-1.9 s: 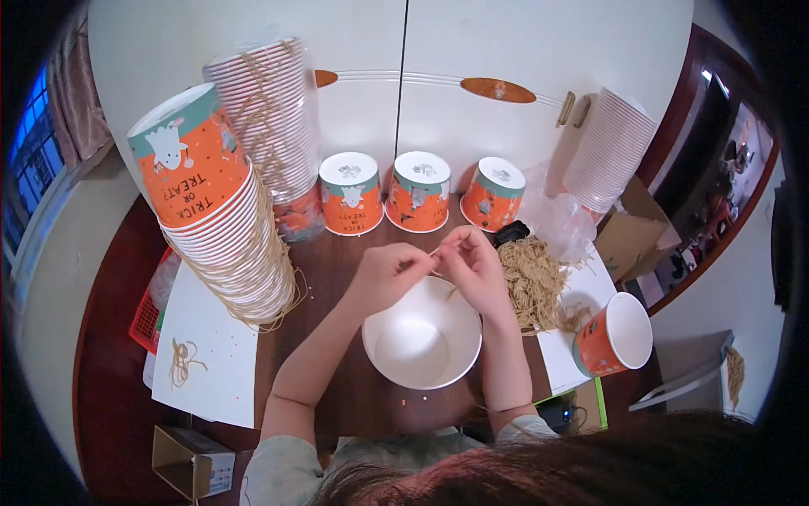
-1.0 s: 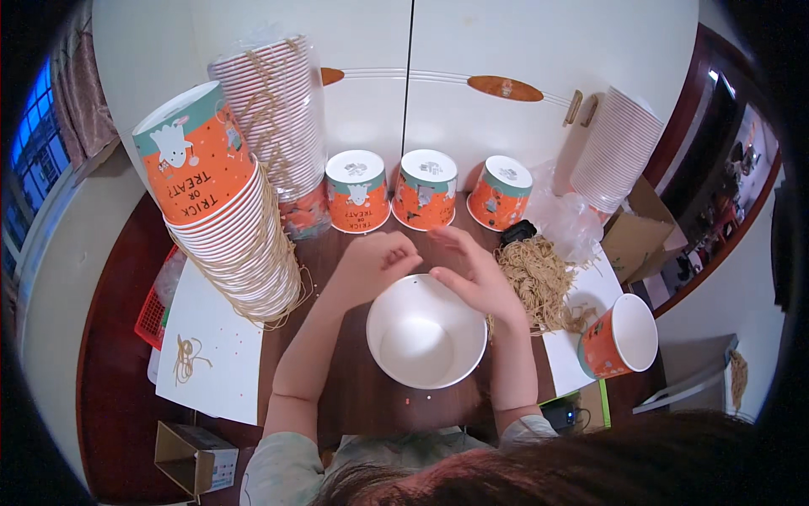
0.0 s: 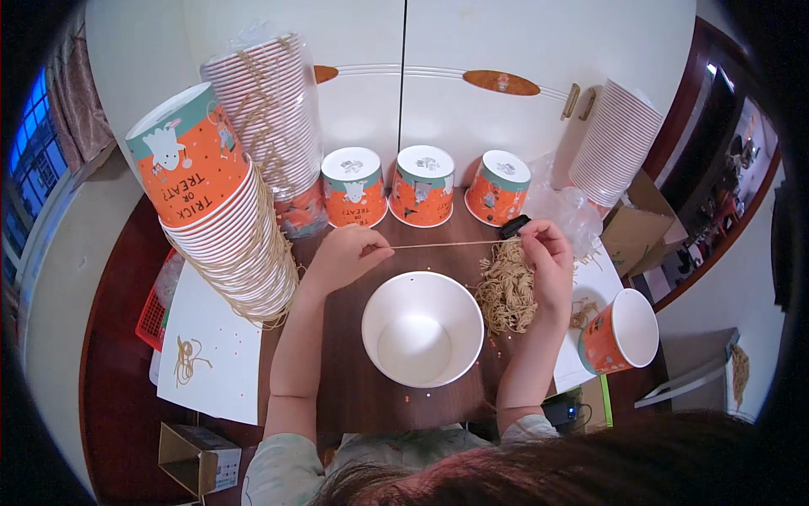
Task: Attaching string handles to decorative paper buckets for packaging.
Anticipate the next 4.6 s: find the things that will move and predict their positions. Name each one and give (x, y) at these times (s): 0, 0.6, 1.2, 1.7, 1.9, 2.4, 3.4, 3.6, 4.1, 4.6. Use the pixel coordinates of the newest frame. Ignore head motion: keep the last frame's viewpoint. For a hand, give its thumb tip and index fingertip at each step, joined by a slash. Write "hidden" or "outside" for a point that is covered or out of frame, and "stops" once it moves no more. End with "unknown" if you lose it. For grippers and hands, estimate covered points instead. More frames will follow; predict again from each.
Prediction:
orange Halloween paper bucket: (422, 330) (422, 330) (422, 330) (422, 329) (425, 314) (458, 292) (457, 292) (463, 289) (466, 282) (466, 282)
piece of tan twine: (449, 244) (436, 270) (436, 263) (435, 258) (446, 256) hidden hidden hidden hidden hidden
left hand: (389, 254)/(382, 251) (405, 275)/(406, 270) (420, 283)/(420, 269) (400, 278)/(396, 261) (405, 270)/(399, 264) (418, 259)/(409, 256) (419, 261)/(411, 254) (421, 266)/(418, 244) (421, 270)/(423, 256) (412, 263)/(418, 255)
right hand: (524, 235)/(523, 229) (454, 275)/(455, 251) (424, 284)/(428, 278) (441, 267)/(443, 263) (452, 261)/(456, 261) (442, 256)/(445, 254) (434, 254)/(440, 256) (434, 253)/(439, 255) (432, 255)/(433, 257) (429, 258)/(430, 260)

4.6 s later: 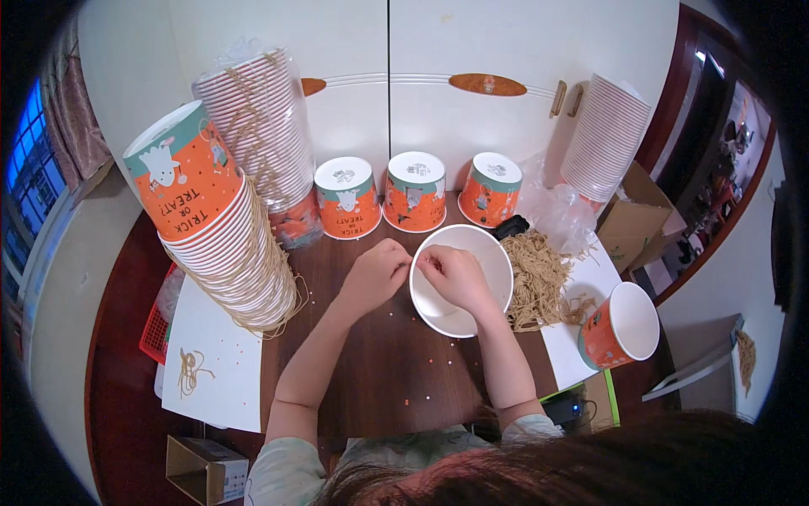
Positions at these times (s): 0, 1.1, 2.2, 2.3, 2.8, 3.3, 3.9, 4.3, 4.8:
orange Halloween paper bucket: (459, 283) (421, 276) stops
piece of tan twine: hidden (415, 275) (388, 288) (389, 288) (399, 277) (392, 281) (391, 278) stops
left hand: (406, 268)/(411, 260) (405, 280)/(407, 271) (391, 280)/(386, 275) (391, 280)/(387, 275) (395, 281)/(386, 278) (378, 300)/(372, 293) (381, 296)/(373, 282) (378, 277)/(378, 275) (379, 269)/(385, 261)
right hand: (422, 262)/(423, 264) (430, 271)/(422, 267) (394, 305)/(399, 299) (394, 295)/(404, 287) (398, 281)/(409, 267) stops

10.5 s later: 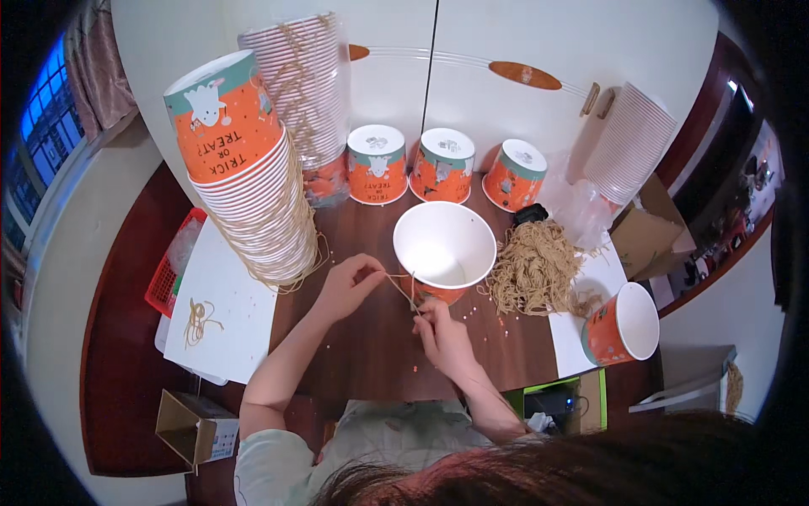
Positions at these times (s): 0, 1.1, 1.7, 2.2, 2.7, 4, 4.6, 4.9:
orange Halloween paper bucket: (444, 252) (444, 252) (421, 267) (438, 288) (441, 294) (420, 237) stops
piece of tan twine: (399, 287) (414, 319) (389, 358) (392, 365) (420, 376) (457, 287) (451, 294) (450, 293)
left hand: (382, 275)/(380, 270) (404, 340)/(408, 339) (394, 332)/(401, 333) (396, 332)/(401, 335) (383, 275)/(383, 256) (387, 280)/(374, 258) (399, 296)/(395, 286) (393, 293)/(389, 286)
right hand: (418, 320)/(423, 310) (399, 353)/(400, 353) (381, 409)/(383, 404) (391, 423)/(389, 417) (393, 430)/(395, 425) (420, 250)/(419, 266) (422, 254)/(410, 268) (414, 257)/(400, 268)

